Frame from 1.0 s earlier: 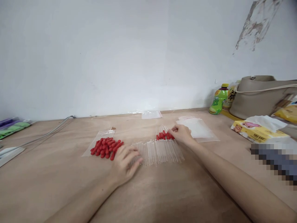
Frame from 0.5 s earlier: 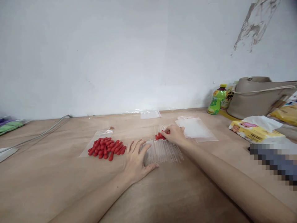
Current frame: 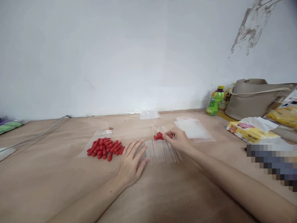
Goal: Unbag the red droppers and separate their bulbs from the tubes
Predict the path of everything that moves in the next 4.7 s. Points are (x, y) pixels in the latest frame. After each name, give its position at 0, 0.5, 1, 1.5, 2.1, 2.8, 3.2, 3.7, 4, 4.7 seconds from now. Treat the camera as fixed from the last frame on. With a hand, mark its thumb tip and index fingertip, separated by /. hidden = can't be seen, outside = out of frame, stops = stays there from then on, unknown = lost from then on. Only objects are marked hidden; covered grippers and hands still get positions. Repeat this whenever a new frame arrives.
red rubber dropper bulb: (169, 135) (155, 157) hidden hidden hidden (178, 141) (175, 141) (152, 157) (123, 134) (99, 138)
clear dropper tube: (159, 131) (146, 159) (148, 163) (149, 166) (150, 166) (173, 151) hidden hidden hidden hidden
left hand: (145, 158)/(148, 146) (142, 161)/(145, 158) (146, 163)/(149, 161) (145, 167)/(149, 165) (143, 167)/(147, 166) (135, 152)/(141, 149) (145, 161)/(148, 154) (146, 163)/(150, 155) (120, 140)/(122, 137) (110, 133)/(105, 138)
right hand: (164, 135)/(165, 138) (159, 157)/(158, 156) (153, 163)/(150, 160) (155, 167)/(152, 164) (161, 167)/(156, 163) (172, 140)/(172, 139) (174, 142)/(169, 137) (157, 159)/(158, 157) (159, 156)/(158, 149) (163, 151)/(161, 149)

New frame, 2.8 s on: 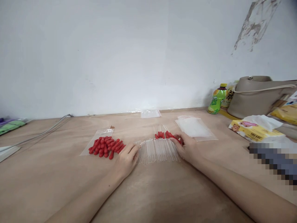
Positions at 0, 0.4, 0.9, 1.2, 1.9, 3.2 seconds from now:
red rubber dropper bulb: (179, 140) (176, 140) (152, 155) (124, 133) (100, 136) hidden
left hand: (136, 150)/(141, 148) (146, 160)/(149, 153) (147, 161)/(151, 153) (121, 139)/(123, 135) (111, 132)/(106, 137) (140, 158)/(143, 157)
right hand: (173, 139)/(173, 137) (175, 140)/(170, 135) (158, 157)/(159, 156) (160, 155)/(159, 147) (164, 150)/(162, 147) (167, 130)/(169, 134)

